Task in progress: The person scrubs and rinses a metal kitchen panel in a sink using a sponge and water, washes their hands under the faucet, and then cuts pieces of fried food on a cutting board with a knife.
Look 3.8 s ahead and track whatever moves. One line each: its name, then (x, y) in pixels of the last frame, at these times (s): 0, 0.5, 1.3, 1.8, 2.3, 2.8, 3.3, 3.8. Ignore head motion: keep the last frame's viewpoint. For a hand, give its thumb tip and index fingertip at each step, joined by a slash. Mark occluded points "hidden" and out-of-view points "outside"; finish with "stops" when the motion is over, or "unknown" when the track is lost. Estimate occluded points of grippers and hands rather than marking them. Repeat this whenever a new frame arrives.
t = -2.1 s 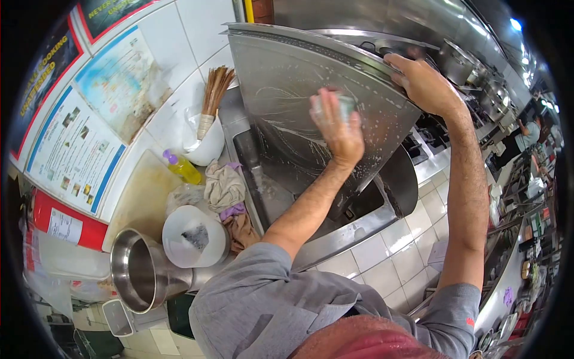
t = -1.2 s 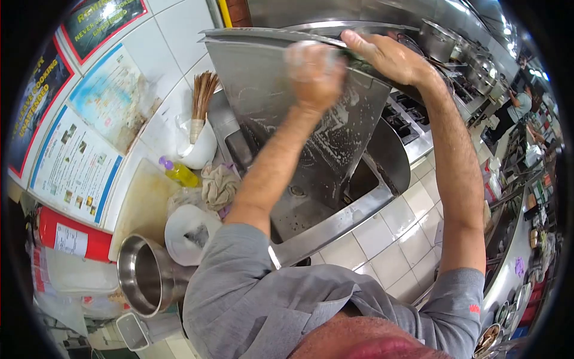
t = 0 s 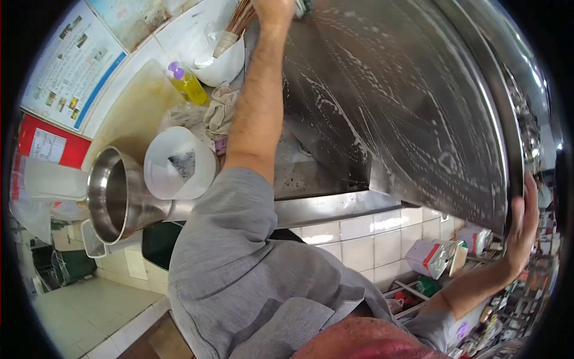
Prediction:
large stainless steel panel: (395, 108) (394, 95) (395, 109) (391, 93) (388, 81) (381, 77) (370, 59) (373, 61)
soapy green sponge: (300, 7) (277, 93) (292, 127) (272, 82) (285, 65) (367, 111) (344, 128) outside
left hand: outside (266, 81)/(272, 82) (290, 128)/(298, 129) (274, 80)/(280, 85) (292, 62)/(285, 61) (370, 114)/(351, 94) (347, 123)/(332, 115) outside
right hand: (518, 197)/(524, 173) (530, 195)/(538, 184) (535, 187)/(543, 181) (517, 146)/(524, 139) (502, 107)/(507, 100) (491, 85)/(494, 75) (479, 65)/(478, 53) (481, 71)/(483, 65)

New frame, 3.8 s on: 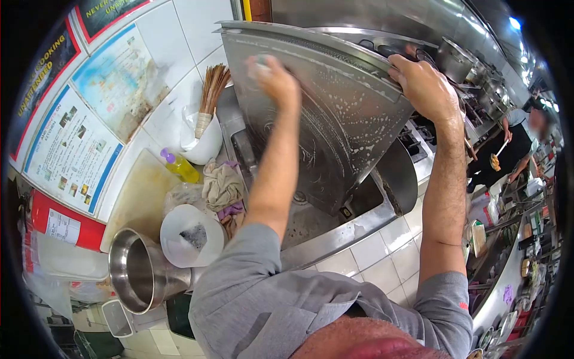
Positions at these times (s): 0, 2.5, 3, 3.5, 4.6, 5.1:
large stainless steel panel: (314, 108) hidden hidden (328, 101) (315, 128) (309, 154)
soapy green sponge: (259, 66) hidden hidden (352, 170) (238, 131) (169, 225)

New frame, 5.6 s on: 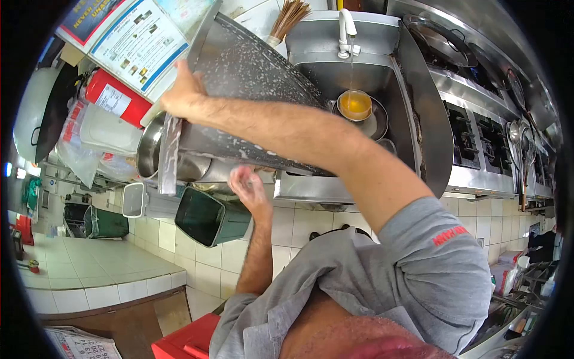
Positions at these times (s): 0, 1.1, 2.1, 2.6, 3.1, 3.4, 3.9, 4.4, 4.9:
large stainless steel panel: (235, 94) (249, 108) stops
left hand: (251, 176)/(239, 165) (361, 52)/(361, 54) (363, 65)/(359, 65) (346, 54)/(348, 60) (373, 71)/(371, 68) (345, 58)/(348, 62) (341, 95)/(342, 99) (325, 155)/(326, 144) (260, 236)/(246, 232)
right hand: (168, 100)/(181, 63) (350, 47)/(354, 46) (350, 60)/(343, 59) (346, 51)/(339, 59) (359, 61)/(350, 57) (346, 59)/(341, 60) (351, 50)/(352, 46) (348, 64)/(343, 71) (229, 243)/(230, 247)

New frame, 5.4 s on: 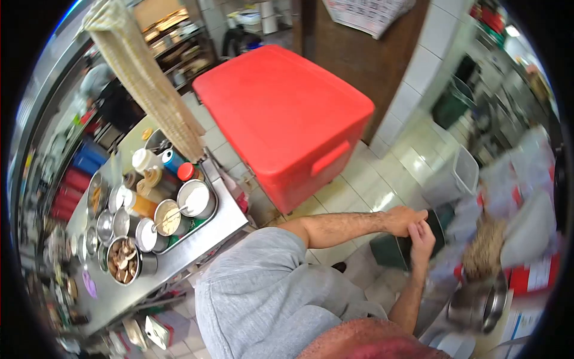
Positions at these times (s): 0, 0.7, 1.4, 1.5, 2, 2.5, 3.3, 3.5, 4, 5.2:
left hand: (412, 228)/(419, 218) (418, 81)/(411, 80) (338, 60)/(331, 59) (328, 54)/(322, 53) outside outside outside outside (141, 77)/(137, 77) (96, 174)/(101, 178)
right hand: (413, 226)/(414, 218) (435, 114)/(434, 107) (373, 49)/(368, 47) (363, 40)/(359, 36) outside outside outside outside (142, 78)/(141, 80) (112, 149)/(109, 156)

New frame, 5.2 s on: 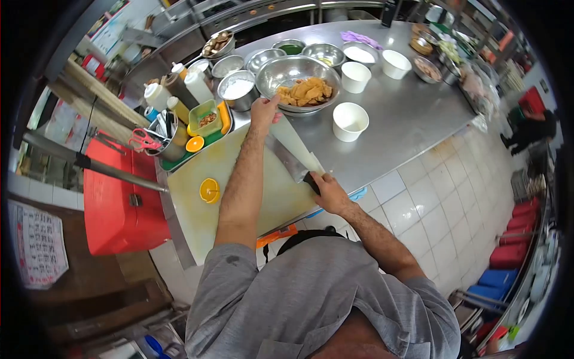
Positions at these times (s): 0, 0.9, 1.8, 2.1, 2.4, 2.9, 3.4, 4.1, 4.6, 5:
long black-handled knife: (298, 169) (340, 174) (459, 178) (467, 177) (480, 178) (484, 157) (481, 118) (438, 143) (453, 167) (435, 143)
steel colander bowl: (298, 83) (266, 84) (291, 83) stops
fried food pieces: (304, 92) (273, 96) (293, 94) (293, 94) (293, 94) (293, 94) (293, 94) (293, 94) (293, 94) (298, 92)
purple cloth: (361, 39) (361, 39) (361, 39) (361, 39) (357, 45) (376, 49) (454, 78) (428, 137) (406, 119) (396, 115)
left hand: (279, 96)/(275, 101) (233, 108)/(235, 110) (368, 38)/(361, 34) (381, 36)/(373, 33) (365, 44)/(357, 37) (381, 46)/(376, 40) (457, 69)/(458, 70) (441, 125)/(425, 114) (410, 104)/(396, 86) (297, 96)/(274, 108)
right hand: (316, 196)/(313, 175) (377, 204)/(374, 188) (463, 217)/(467, 209) (468, 212)/(471, 207) (473, 202)/(476, 200) (480, 175)/(482, 173) (486, 143)/(486, 132) (460, 176)/(458, 163) (465, 203)/(466, 191) (444, 187)/(444, 173)

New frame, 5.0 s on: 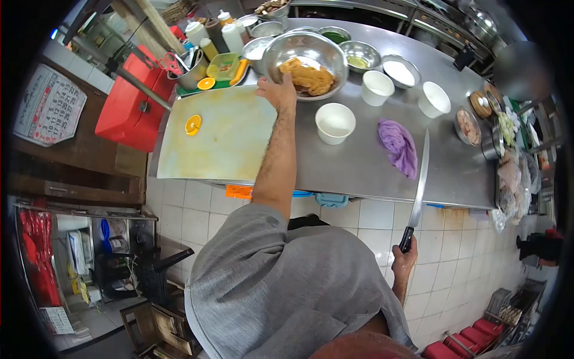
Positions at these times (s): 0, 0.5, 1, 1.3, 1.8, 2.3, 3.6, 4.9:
long black-handled knife: (419, 197) (386, 167) (324, 139) (265, 154) (262, 145) (263, 148) (260, 159) (269, 154)
steel colander bowl: (305, 66) (304, 69) (260, 62) (227, 94) (217, 93) (206, 85) (196, 70) (301, 68)
fried food pieces: (307, 76) (303, 79) (267, 75) (226, 105) (221, 115) (216, 113) (212, 113) (222, 117)
left hand: (289, 76)/(263, 80) (275, 77)/(269, 82) (214, 75)/(212, 75) (189, 93)/(185, 95) (184, 89)/(179, 89) (180, 87)/(174, 90) (164, 71)/(161, 77) (222, 129)/(218, 121)
right hand: (397, 247)/(407, 234) (381, 227)/(389, 211) (346, 206)/(351, 175) (291, 208)/(288, 178) (287, 205)/(284, 171) (290, 203)/(286, 170) (292, 212)/(287, 179) (287, 199)/(291, 183)

